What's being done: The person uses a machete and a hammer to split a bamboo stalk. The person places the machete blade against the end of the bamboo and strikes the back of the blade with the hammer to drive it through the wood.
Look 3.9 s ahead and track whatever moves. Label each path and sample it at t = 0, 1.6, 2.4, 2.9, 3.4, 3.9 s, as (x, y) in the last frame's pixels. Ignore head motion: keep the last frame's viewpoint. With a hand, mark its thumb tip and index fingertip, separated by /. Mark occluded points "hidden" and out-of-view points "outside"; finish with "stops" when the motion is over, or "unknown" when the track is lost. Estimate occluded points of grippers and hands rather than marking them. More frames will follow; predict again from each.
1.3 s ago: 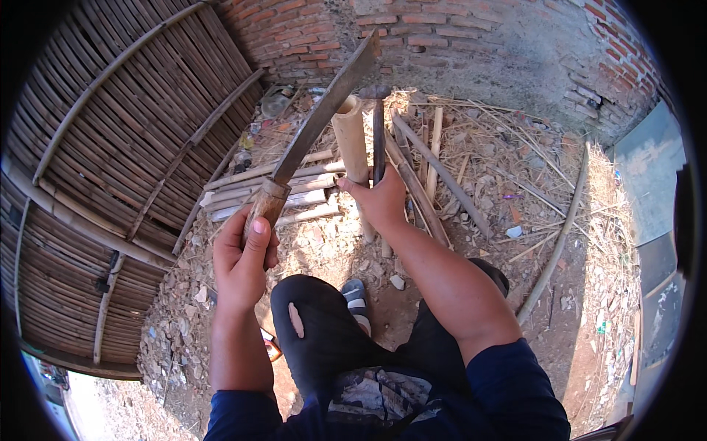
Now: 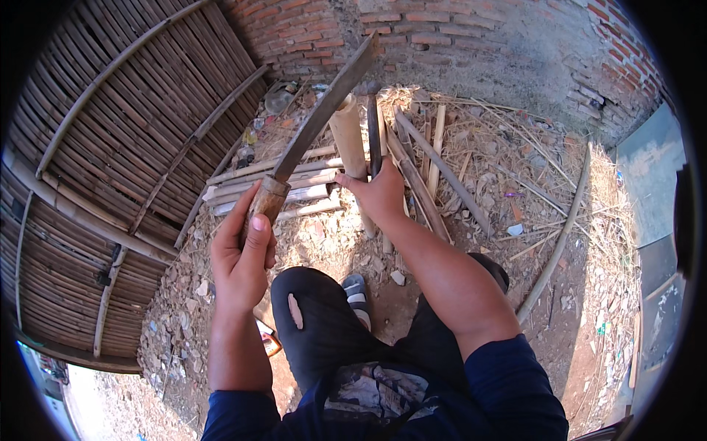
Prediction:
machete with wooden handle: (309, 130) (286, 131) (292, 130) (279, 123) (282, 127) (283, 135)
hammer with dark handle: (373, 130) (429, 17) (377, 119) (428, 38) outside outside
thick hollow bamboo stalk: (352, 157) (331, 176) (336, 160) (316, 174) (320, 180) (320, 184)
left hand: (260, 213)/(257, 185) (245, 206)/(242, 187) (258, 197)/(253, 174) (245, 191)/(243, 176) (250, 195)/(245, 179) (252, 200)/(247, 183)
right hand: (337, 180)/(369, 172) (446, 80)/(451, 100) (327, 166)/(349, 150) (451, 91)/(460, 80) (440, 37)/(456, 43) (421, 35)/(447, 46)

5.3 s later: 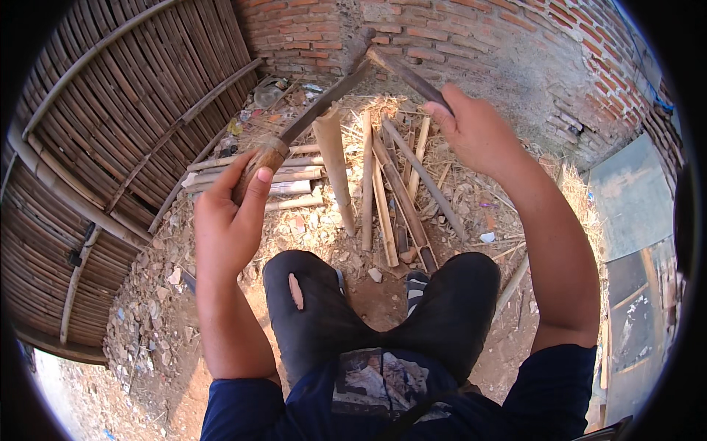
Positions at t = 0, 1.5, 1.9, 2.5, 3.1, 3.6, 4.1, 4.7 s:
hammer with dark handle: (404, 74) (364, 88) (365, 99) (410, 56) (445, 38) (442, 50) (416, 90) (421, 64)
left hand: (266, 170)/(252, 157) (276, 152)/(257, 146) (281, 157)/(263, 151) (284, 164)/(267, 156) (268, 164)/(256, 162) (264, 158)/(251, 173) stops
right hand: (433, 90)/(451, 102) (408, 116)/(432, 112) (401, 130)/(426, 131) (437, 98)/(453, 104) (451, 77)/(464, 84) (451, 89)/(468, 96) (447, 105)/(464, 109) (446, 95)/(459, 104)

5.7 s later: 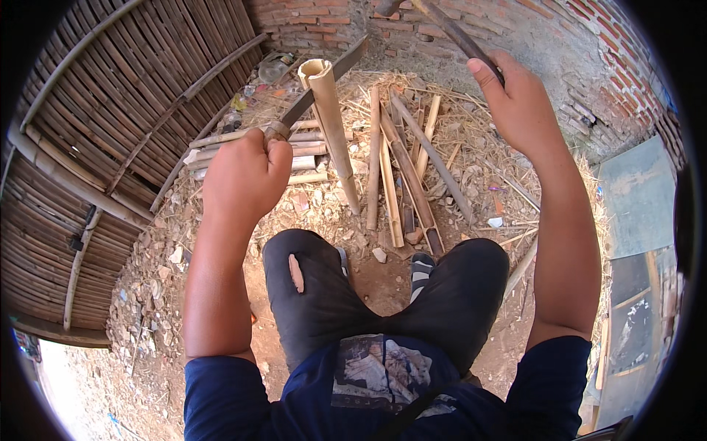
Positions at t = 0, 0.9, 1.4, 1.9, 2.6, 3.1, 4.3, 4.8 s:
machete with wooden handle: (304, 103) (323, 118) (335, 124) (324, 118) (318, 130) (319, 134) (342, 135) (335, 133)
hammer with dark handle: (453, 31) (408, 95) (416, 111) (425, 118) (465, 49) (460, 59) (473, 83) (462, 86)
thick hollow bamboo stalk: (335, 138) (349, 143) (358, 145) (348, 139) (342, 142) (341, 143) (361, 137) (355, 136)
left hand: (273, 140)/(260, 157) (274, 169)/(262, 158) (279, 168)/(273, 157) (274, 167)/(268, 154) (269, 181)/(261, 165) (269, 185)/(263, 171) (293, 182)/(286, 167) (290, 178)/(283, 165)
right hand: (471, 64)/(483, 69) (436, 116)/(456, 122) (442, 136)/(458, 140) (453, 139)/(469, 146) (469, 93)/(481, 112) (461, 104)/(471, 112) (469, 131)/(461, 124) (462, 132)/(459, 126)

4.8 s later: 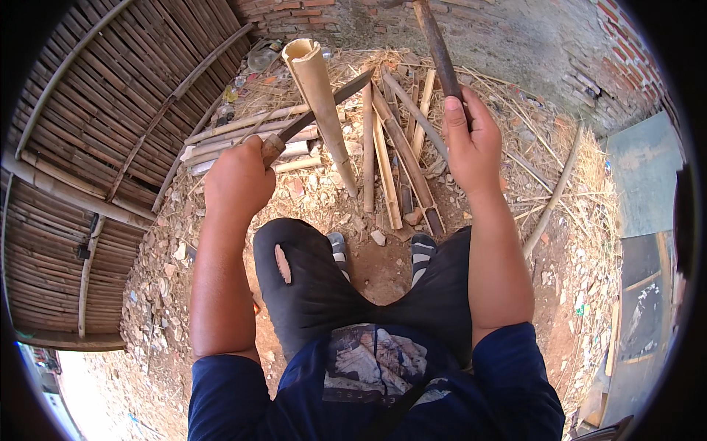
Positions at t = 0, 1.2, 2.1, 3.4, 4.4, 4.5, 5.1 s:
machete with wooden handle: (307, 118) (327, 128) (326, 123) (320, 129) stops
hammer with dark handle: (439, 53) (398, 122) (407, 116) (440, 87) (425, 94) (453, 84) (421, 96)
thick hollow bamboo stalk: (328, 119) (347, 120) (347, 116) (339, 118) stops
left hand: (264, 170)/(256, 157) (280, 172)/(273, 161) (283, 164)/(278, 153) (280, 176)/(272, 163) (280, 171)/(275, 158) stops
right hand: (441, 105)/(441, 98) (421, 146)/(425, 141) (434, 140)/(431, 145) (452, 131)/(443, 134) (441, 134)/(433, 143) (447, 132)/(439, 137) (428, 138)/(428, 146)

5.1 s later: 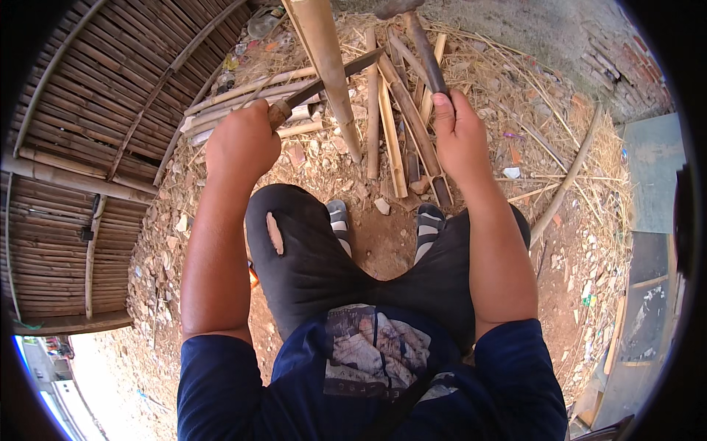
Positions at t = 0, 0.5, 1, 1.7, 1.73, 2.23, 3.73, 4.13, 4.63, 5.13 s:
hammer with dark handle: (424, 51) (444, 43) (446, 45) (393, 80) (393, 77) (389, 81) (388, 98) (427, 58) (444, 53) (440, 56)
thick hollow bamboo stalk: (333, 73) (332, 75) (331, 75) (323, 76) (323, 74) (317, 76) (345, 82) (340, 83) (334, 82) (327, 85)
left hand: (264, 132)/(261, 122) (269, 133)/(261, 123) (279, 131)/(265, 124) (271, 129)/(261, 123) (270, 130)/(260, 124) (270, 131)/(256, 124) (284, 124)/(275, 115) (283, 121)/(272, 113) (277, 119)/(267, 115) (271, 122)/(260, 117)
right hand: (432, 97)/(432, 107) (436, 95)/(435, 102) (437, 98)/(436, 99) (417, 108)/(422, 120) (419, 105)/(423, 118) (413, 109)/(416, 123) (409, 115)/(417, 128) (425, 102)/(427, 112) (437, 95)/(438, 107) (425, 101)/(430, 110)

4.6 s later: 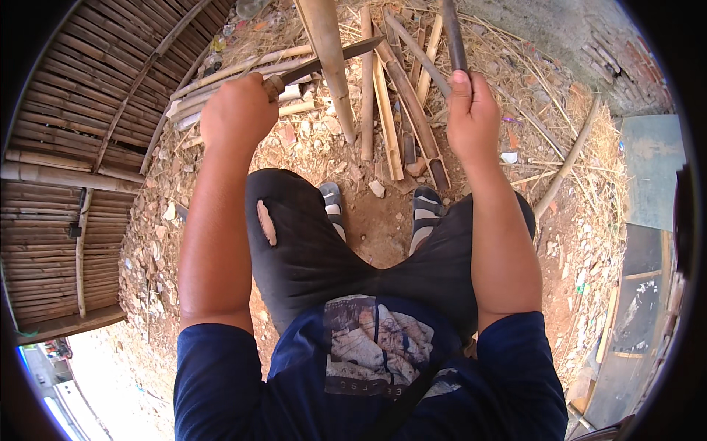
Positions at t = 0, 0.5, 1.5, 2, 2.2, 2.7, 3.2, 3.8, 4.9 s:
machete with wooden handle: (312, 66) (303, 68) (316, 55) (315, 54) (305, 60) (312, 61) (329, 60) (326, 63) (324, 65)
hammer with dark handle: (453, 31) (448, 34) (370, 56) (386, 37) (346, 73) (347, 74) (345, 81) (362, 51) (429, 35)
thick hollow bamboo stalk: (330, 57) (322, 61) (336, 62) (334, 56) (329, 65) (330, 48) (344, 46) (343, 55) (342, 49)
left hand: (267, 98)/(256, 94) (261, 101)/(249, 96) (279, 85)/(265, 83) (279, 87)/(266, 85) (278, 93)/(266, 91) (289, 96)/(273, 96) (300, 98)/(284, 99) (299, 98)/(284, 100) (307, 104)/(287, 106)
right hand: (445, 75)/(443, 87) (431, 80)/(434, 90) (386, 107)/(398, 103) (386, 92)/(397, 86) (371, 107)/(383, 106) (369, 105)/(382, 103) (372, 111)/(382, 108) (385, 97)/(393, 96) (428, 94)/(427, 91)

